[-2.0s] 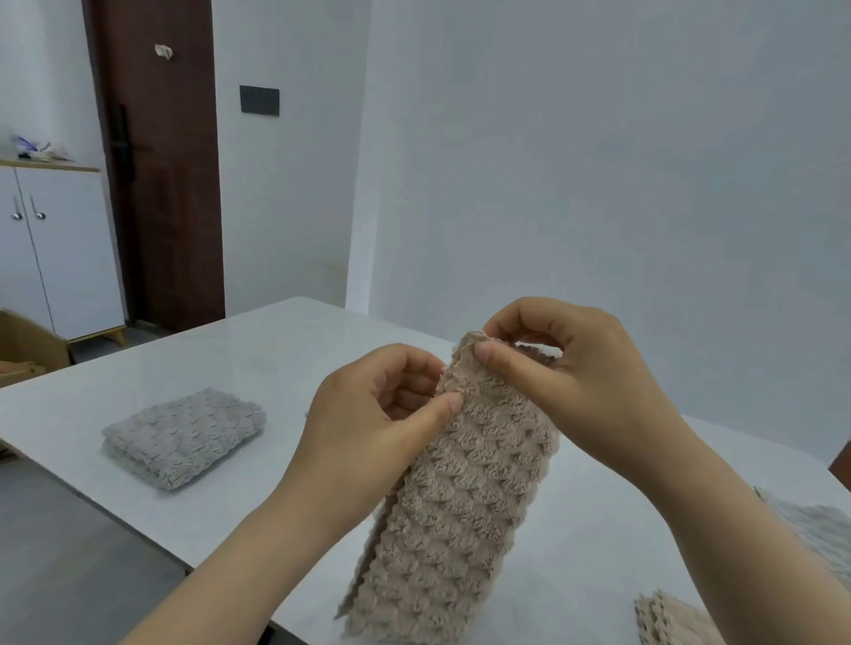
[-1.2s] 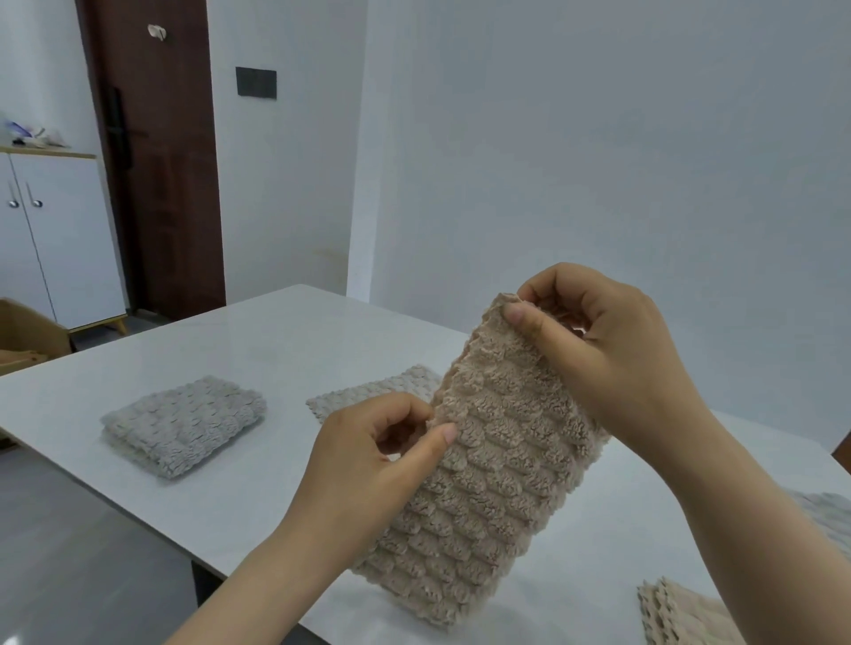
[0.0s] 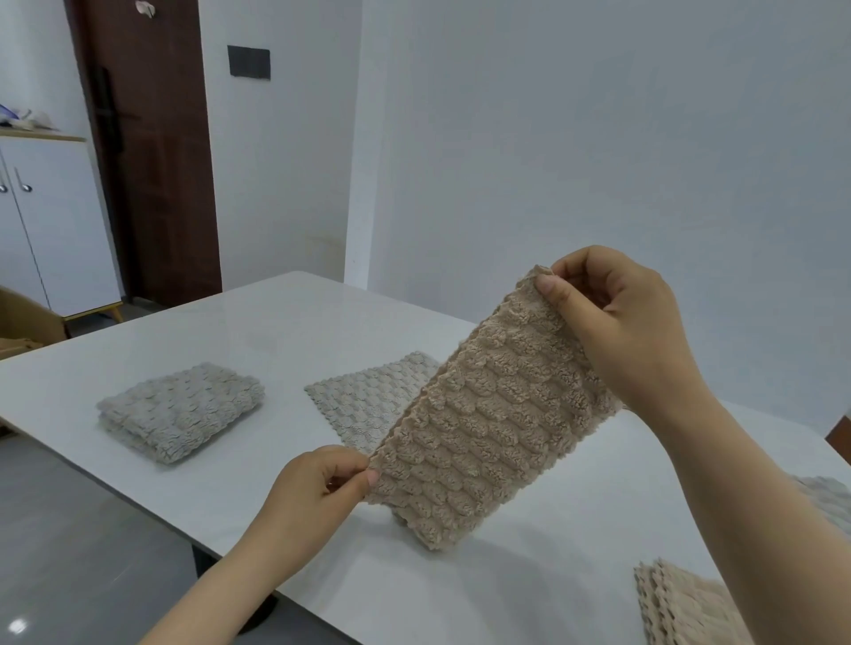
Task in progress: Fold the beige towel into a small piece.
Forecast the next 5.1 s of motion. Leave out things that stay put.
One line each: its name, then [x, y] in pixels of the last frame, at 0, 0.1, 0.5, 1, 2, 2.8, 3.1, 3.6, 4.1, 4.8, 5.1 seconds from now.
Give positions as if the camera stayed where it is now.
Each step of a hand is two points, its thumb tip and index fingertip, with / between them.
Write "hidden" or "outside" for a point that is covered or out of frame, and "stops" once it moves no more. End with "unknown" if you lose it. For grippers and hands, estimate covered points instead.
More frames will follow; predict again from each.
beige textured towel: [492, 412] [493, 410] [479, 410] [465, 433] [457, 460] [453, 475] [446, 485] [427, 500] [438, 515] [435, 521] [412, 507]
left hand: [380, 469]/[356, 495] [373, 471]/[365, 494] [336, 433]/[340, 433] [315, 391]/[321, 403] [323, 384]/[313, 390] [418, 399]/[411, 410] [440, 428]/[432, 418] [418, 441]/[417, 431] [426, 439]/[430, 441] [433, 452]/[435, 450] [403, 437]/[403, 441]
right hand: [542, 278]/[545, 289] [545, 275]/[548, 287] [579, 295]/[580, 305] [598, 364]/[593, 376] [601, 398]/[602, 410] [490, 427]/[500, 439] [479, 439]/[490, 409] [468, 457]/[454, 436] [450, 451]/[465, 451] [445, 449]/[453, 442] [462, 475]/[467, 458]

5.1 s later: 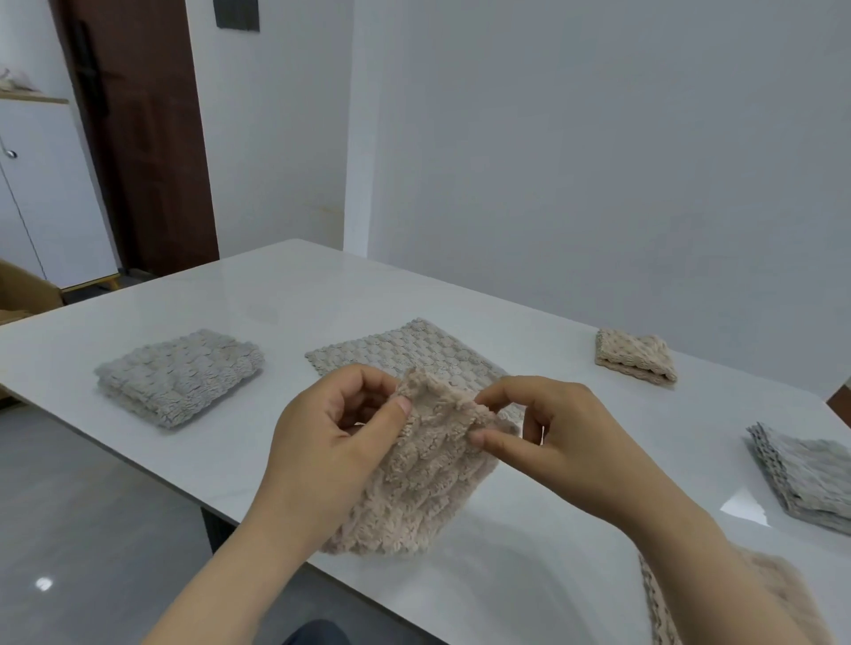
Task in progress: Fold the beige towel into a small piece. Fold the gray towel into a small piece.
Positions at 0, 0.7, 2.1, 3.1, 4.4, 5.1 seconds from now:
beige textured towel: [416, 465] [411, 441] [327, 391] [288, 328] [249, 276] [241, 286]
left hand: [406, 396]/[406, 399] [370, 347]/[372, 350] [294, 275]/[312, 283] [276, 343]/[278, 299] [228, 261]/[238, 252] [266, 250]/[277, 243]
right hand: [467, 434]/[473, 417] [469, 402]/[488, 400] [373, 416]/[357, 412] [312, 339]/[325, 305] [272, 277]/[281, 263] [325, 274]/[332, 257]

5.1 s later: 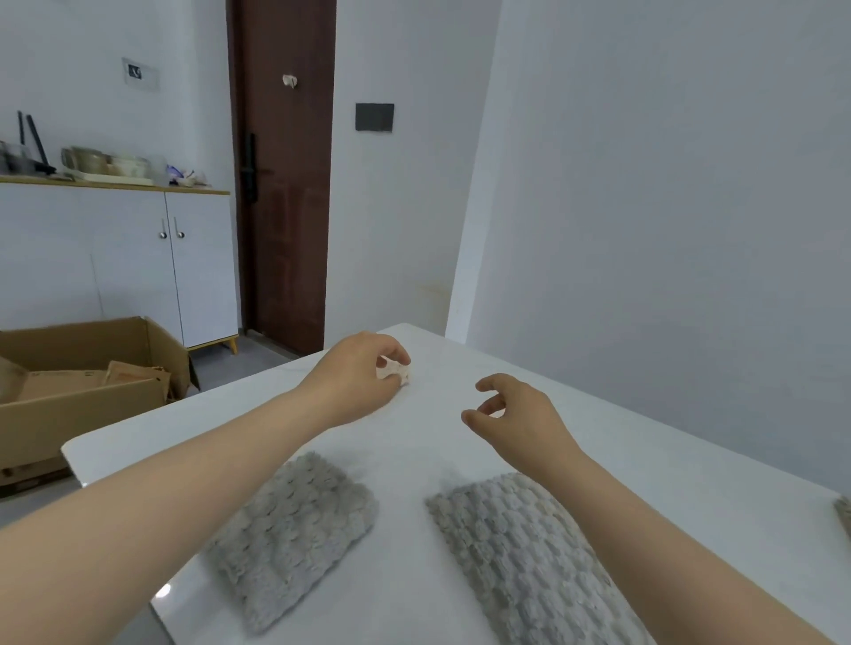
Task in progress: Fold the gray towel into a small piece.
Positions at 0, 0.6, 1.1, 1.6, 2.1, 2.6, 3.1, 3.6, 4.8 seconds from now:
gray textured towel: [535, 559] [535, 559] [535, 559] [535, 559] [573, 568] [604, 624] outside outside outside
left hand: [398, 371]/[411, 361] [517, 457]/[535, 433] [549, 551]/[568, 530] [496, 550]/[509, 531] [502, 624]/[506, 583] outside outside outside outside
right hand: [468, 407]/[475, 381] [649, 600]/[639, 533] outside/[680, 635] outside/[594, 616] outside/[612, 639] outside outside outside outside

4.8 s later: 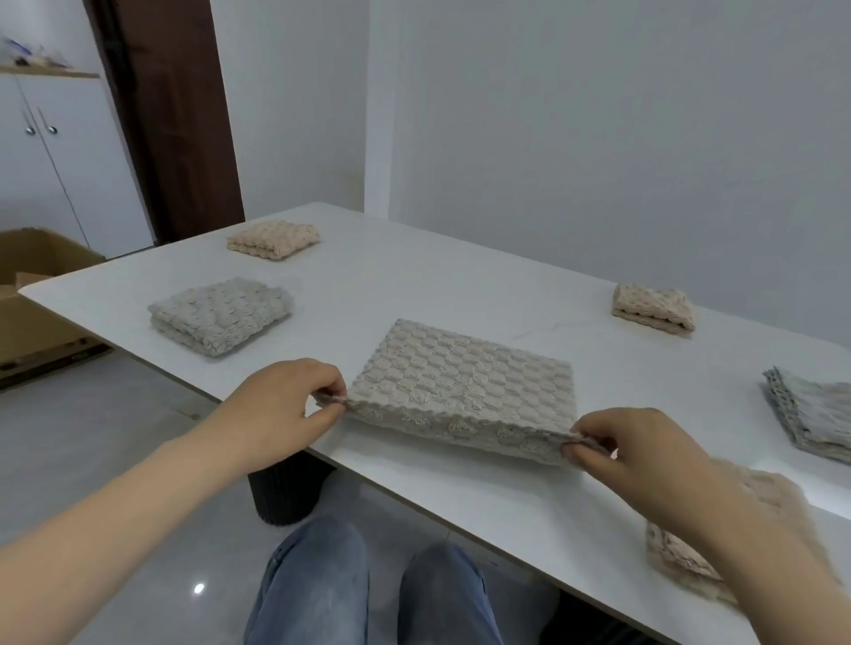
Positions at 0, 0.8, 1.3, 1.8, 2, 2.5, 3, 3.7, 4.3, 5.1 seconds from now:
gray textured towel: [465, 392] [493, 275] [484, 302] [488, 298] [485, 292] [482, 291] [468, 293] [477, 297] [476, 303] [442, 294]
left hand: [346, 397]/[342, 403] [360, 102]/[357, 116] [378, 146]/[373, 164] [437, 153]/[446, 162] [451, 152]/[462, 164] [464, 162]/[471, 169] [455, 174]/[463, 175] [488, 195]/[496, 181] [504, 207]/[508, 192] [425, 160]/[439, 163]
right hand: [565, 440]/[601, 464] [667, 138]/[691, 187] [626, 174]/[639, 221] [580, 165]/[584, 206] [555, 167]/[557, 192] [537, 191]/[540, 205] [515, 204]/[517, 178] [499, 196]/[503, 197] [495, 201]/[506, 200] [516, 238]/[547, 258]

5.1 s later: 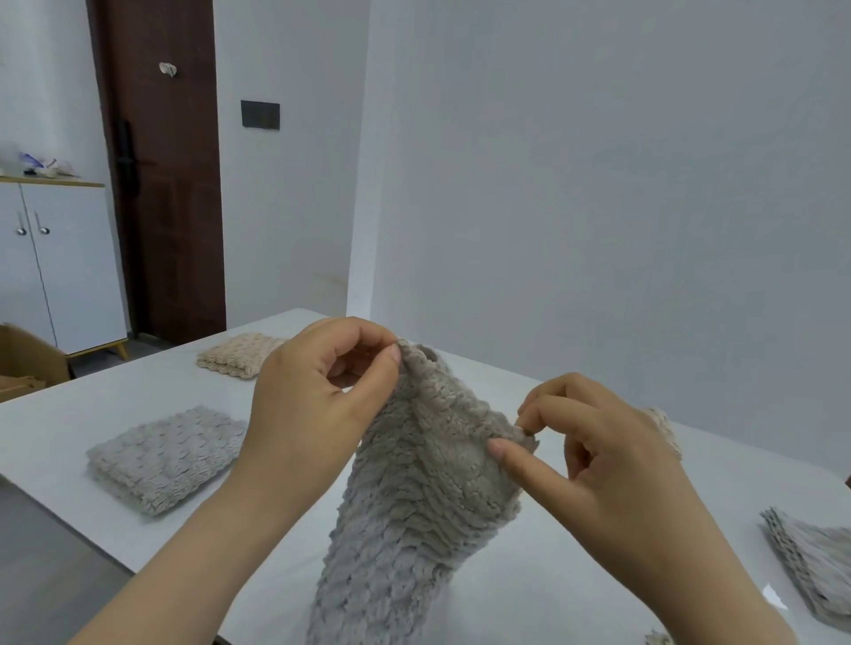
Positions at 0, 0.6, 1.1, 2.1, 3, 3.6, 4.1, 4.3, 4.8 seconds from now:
gray textured towel: [412, 492] [437, 479] [446, 469] [437, 511] [473, 510] [485, 498] [478, 478] [470, 494] [466, 518]
left hand: [396, 348]/[409, 357] [378, 325]/[390, 337] [383, 301]/[397, 315] [431, 409]/[422, 411] [409, 525]/[397, 556] [379, 561]/[373, 582] [335, 499]/[343, 512] [324, 480]/[327, 493] [328, 488]/[325, 485]
right hand: [491, 450]/[526, 461] [549, 388]/[572, 404] [570, 364]/[568, 342] [458, 361]/[458, 377] [504, 346]/[504, 360] [534, 346]/[533, 359] [572, 356]/[570, 371] [593, 389]/[585, 398] [600, 430]/[593, 440]

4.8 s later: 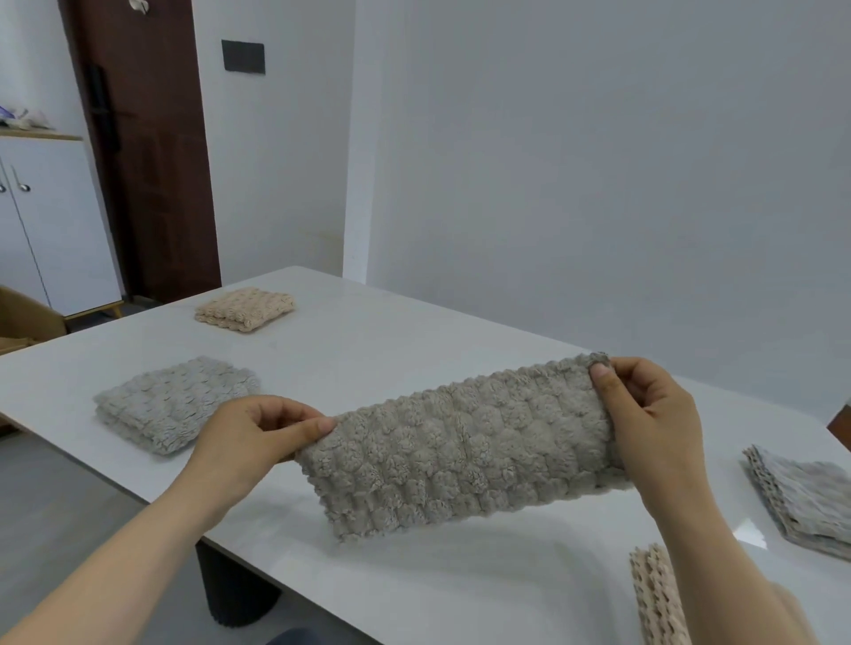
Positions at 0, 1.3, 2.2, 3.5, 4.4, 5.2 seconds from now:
gray textured towel: [465, 447] [450, 473] [431, 500] [407, 486] [392, 455] [409, 450]
left hand: [333, 422]/[330, 420] [405, 395]/[406, 400] [429, 423]/[435, 421] [398, 416]/[400, 422] [350, 373]/[357, 379] [360, 389]/[360, 391]
right hand: [597, 364]/[589, 374] [499, 401]/[503, 412] [462, 433]/[457, 425] [462, 457]/[467, 444] [467, 453]/[483, 405] [462, 431]/[460, 433]

